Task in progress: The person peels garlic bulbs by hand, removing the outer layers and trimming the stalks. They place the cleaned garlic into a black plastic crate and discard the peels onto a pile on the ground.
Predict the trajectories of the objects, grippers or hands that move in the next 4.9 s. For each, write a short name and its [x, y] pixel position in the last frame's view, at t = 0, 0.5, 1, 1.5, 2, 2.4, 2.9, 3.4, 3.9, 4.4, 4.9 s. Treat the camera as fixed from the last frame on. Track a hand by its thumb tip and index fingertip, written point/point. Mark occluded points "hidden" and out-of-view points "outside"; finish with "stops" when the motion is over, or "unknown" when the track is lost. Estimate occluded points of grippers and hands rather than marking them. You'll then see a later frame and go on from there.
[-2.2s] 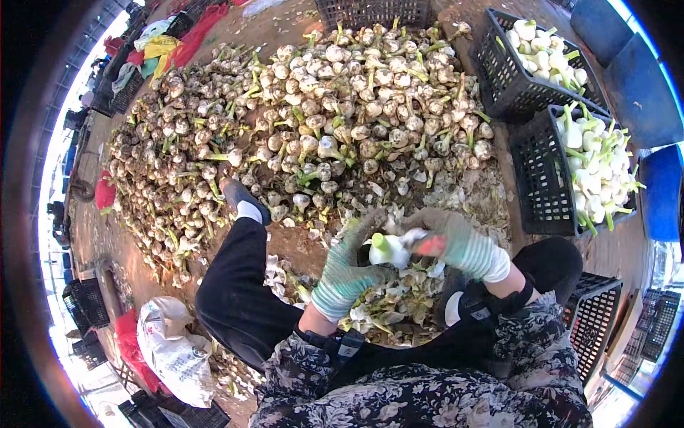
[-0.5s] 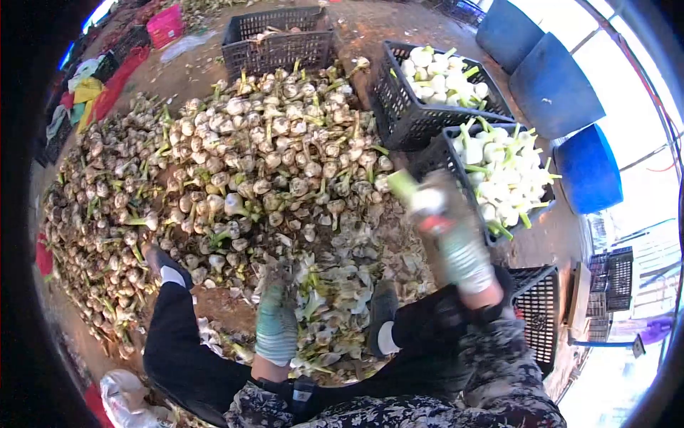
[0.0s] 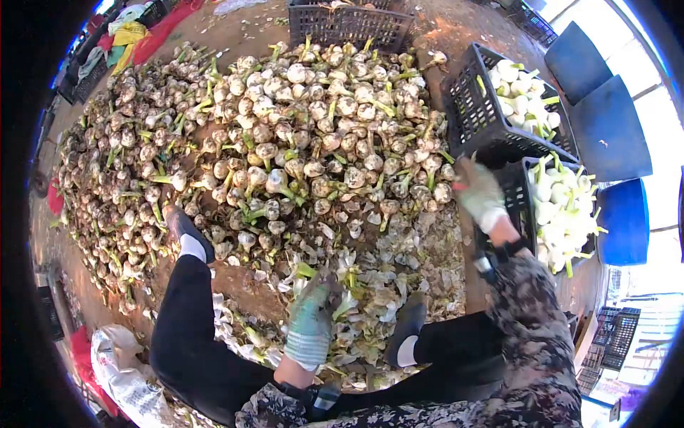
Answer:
small red-handled knife: [458, 185] [436, 235] [398, 307] [396, 296] [391, 316] [381, 319] [413, 269] [404, 298] [388, 324] [370, 341] [383, 332]
garlic bulb with stalk: [442, 193] [441, 193] [354, 310] [356, 310] [346, 314] [337, 305] [332, 325] [351, 312] [353, 306] [341, 324] [351, 302]
left hand: [323, 290]/[328, 274] [333, 286]/[339, 273] [376, 331]/[341, 281] [365, 327]/[336, 289] [349, 327]/[325, 288] [346, 313]/[326, 278] [338, 350]/[334, 288] [359, 333]/[338, 285] [356, 324]/[344, 280] [327, 313]/[332, 278] [324, 300]/[334, 287]
right hand: [462, 184]/[468, 160] [440, 195]/[439, 189] [381, 311]/[384, 289] [384, 291]/[377, 273] [372, 314]/[371, 286] [370, 314]/[370, 290] [401, 278]/[404, 246] [379, 309]/[375, 281] [381, 316]/[378, 291] [354, 335]/[353, 303] [368, 322]/[370, 305]

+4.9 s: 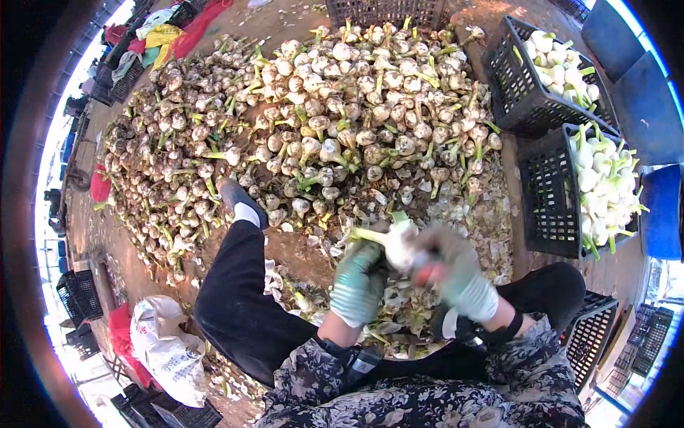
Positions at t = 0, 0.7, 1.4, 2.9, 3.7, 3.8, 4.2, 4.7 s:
small red-handled knife: [429, 274] [423, 270] [411, 290] hidden [441, 250] [437, 247] [446, 254] [437, 255]
garlic bulb with stalk: [400, 246] [367, 256] [369, 266] hidden hidden hidden hidden hidden
garlic bulb with stalk: [439, 177] [439, 177] [439, 177] [429, 172] [389, 247] [393, 255] [394, 259] [384, 245]
left hand: [374, 247]/[384, 235] [331, 229]/[361, 233] [341, 233]/[357, 237] [366, 228]/[374, 226] [408, 260]/[381, 219] [418, 269]/[384, 222] [420, 276]/[385, 225] [381, 244]/[382, 221]
right hand: [415, 263]/[417, 245] [420, 258]/[411, 241] [404, 283]/[386, 251] [429, 172]/[447, 170] [414, 248]/[418, 223] [414, 244]/[416, 225] [428, 250]/[425, 226] [422, 253]/[421, 228]

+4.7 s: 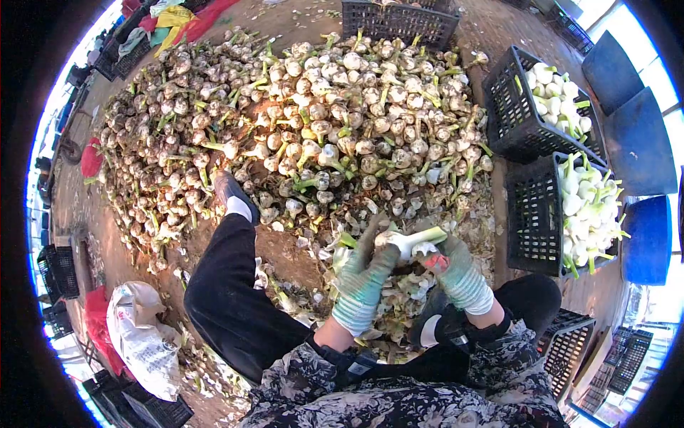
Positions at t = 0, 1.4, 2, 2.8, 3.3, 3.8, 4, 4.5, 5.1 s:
small red-handled knife: [433, 261] [446, 268] [431, 269] [426, 282] [422, 281] [432, 272] [443, 263] [446, 252] [451, 254]
garlic bulb with stalk: [393, 245] [386, 259] [406, 265] [406, 261] [403, 259] [409, 264] stops
left hand: [384, 246]/[383, 225] [407, 272]/[381, 227] [411, 287]/[399, 238] [411, 282]/[392, 235] [394, 269]/[385, 233] [408, 283]/[397, 240] [407, 282]/[397, 241] [403, 277]/[397, 241] [402, 276]/[394, 237]
right hand: [420, 257]/[419, 235] [446, 248]/[431, 235] [416, 266]/[415, 236] [426, 266]/[423, 249] [416, 271]/[417, 241] [421, 275]/[418, 245] [428, 267]/[421, 249] [433, 251]/[433, 235] [436, 253]/[435, 240]

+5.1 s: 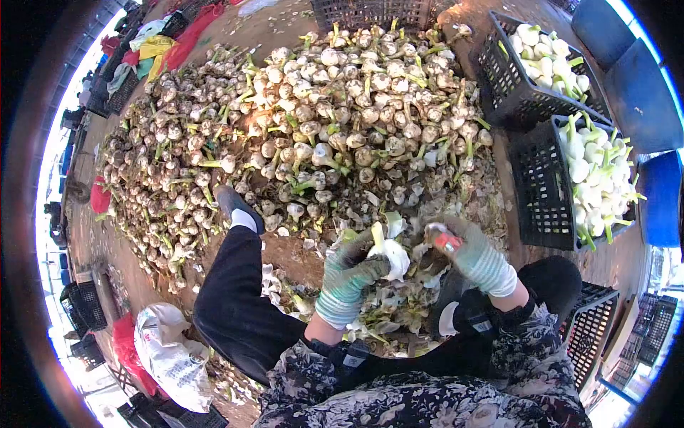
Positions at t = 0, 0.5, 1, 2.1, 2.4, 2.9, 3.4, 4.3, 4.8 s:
small red-handled knife: [445, 242] [429, 251] [414, 276] [422, 242] [394, 286] [498, 254] [570, 223] [409, 235] [316, 238]
garlic bulb with stalk: [391, 258] [395, 266] [388, 256] [353, 266] [359, 273] [348, 261] [572, 211] hidden hidden
garlic bulb with stalk: hidden hidden hidden [309, 212] [309, 212] [309, 212] [295, 210] [273, 207] [242, 220]
left hand: [390, 271]/[381, 231] [389, 270]/[386, 237] [394, 266]/[380, 233] [337, 255]/[342, 225] [346, 243]/[365, 230] [329, 244]/[340, 233] [338, 245]/[349, 233] [308, 250]/[312, 243] [291, 250]/[298, 240]
right hand: [427, 243]/[426, 228] [420, 255]/[423, 242] [420, 263]/[415, 245] [412, 256]/[409, 237] [387, 279]/[368, 237] [405, 298]/[399, 257] [563, 218]/[573, 186] [303, 223]/[297, 197] [312, 234]/[301, 193]

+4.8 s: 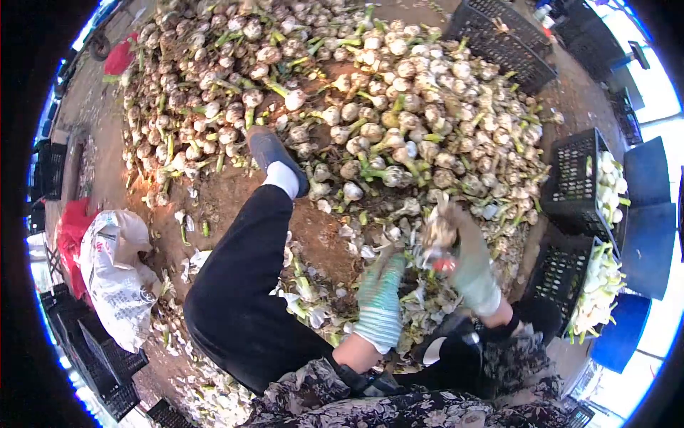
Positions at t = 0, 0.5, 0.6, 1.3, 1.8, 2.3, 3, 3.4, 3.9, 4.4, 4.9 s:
small red-handled knife: [441, 263] [506, 294] [493, 297] [482, 312] [497, 289] [497, 296] [506, 302] [477, 321] [511, 311] [496, 291] [515, 281]
garlic bulb with stalk: [437, 230] [515, 321] [528, 331] [526, 334] [517, 314] [530, 318] [545, 335] [529, 327] [553, 331] [506, 291] [536, 318]
left hand: [401, 261]/[399, 248] [466, 298]/[455, 266] [473, 306]/[470, 276] [460, 290]/[459, 277] [451, 278]/[454, 271] [474, 305]/[462, 265] [480, 323]/[489, 285] [467, 305]/[471, 291] [466, 279]/[468, 265] [405, 254]/[424, 256] [444, 280]/[454, 283]
right hand: [431, 254]/[450, 211] [502, 282]/[495, 264] [497, 282]/[484, 264] [478, 304]/[483, 281] [486, 289]/[476, 272] [491, 293]/[496, 268] [501, 299]/[493, 290] [474, 313]/[481, 290] [496, 310]/[502, 279] [502, 286]/[515, 259] [507, 276]/[498, 267]

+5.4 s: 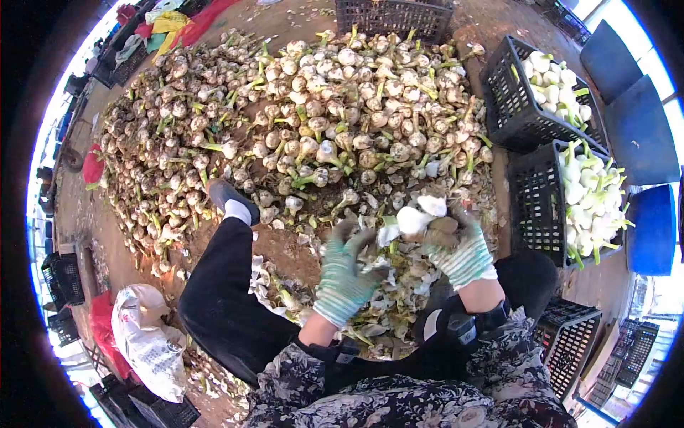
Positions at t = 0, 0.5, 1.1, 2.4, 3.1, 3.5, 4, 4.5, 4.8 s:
small red-handled knife: [430, 236] [437, 253] [442, 238] [444, 157] [425, 214] [411, 251] [407, 254] [401, 257] [403, 264]
garlic bulb with stalk: [413, 220] [392, 244] [386, 248] hidden hidden hidden hidden hidden hidden
garlic bulb with stalk: hidden hidden hidden hidden [329, 212] [353, 249] [370, 254] [365, 254] [363, 257]
left hand: [376, 263]/[365, 228] [383, 268]/[388, 252] [367, 259]/[377, 261] [358, 257]/[357, 245] [293, 239]/[311, 233] [352, 260]/[341, 233] [385, 270]/[352, 236] [338, 243]/[362, 235] [377, 267]/[356, 235]
right hand: [458, 200]/[434, 201] [421, 250]/[415, 225] [415, 248]/[411, 232] [441, 159]/[439, 137] [339, 200]/[334, 196] [388, 253]/[386, 222] [393, 251]/[393, 230] [388, 259]/[390, 230] [391, 258]/[387, 235]

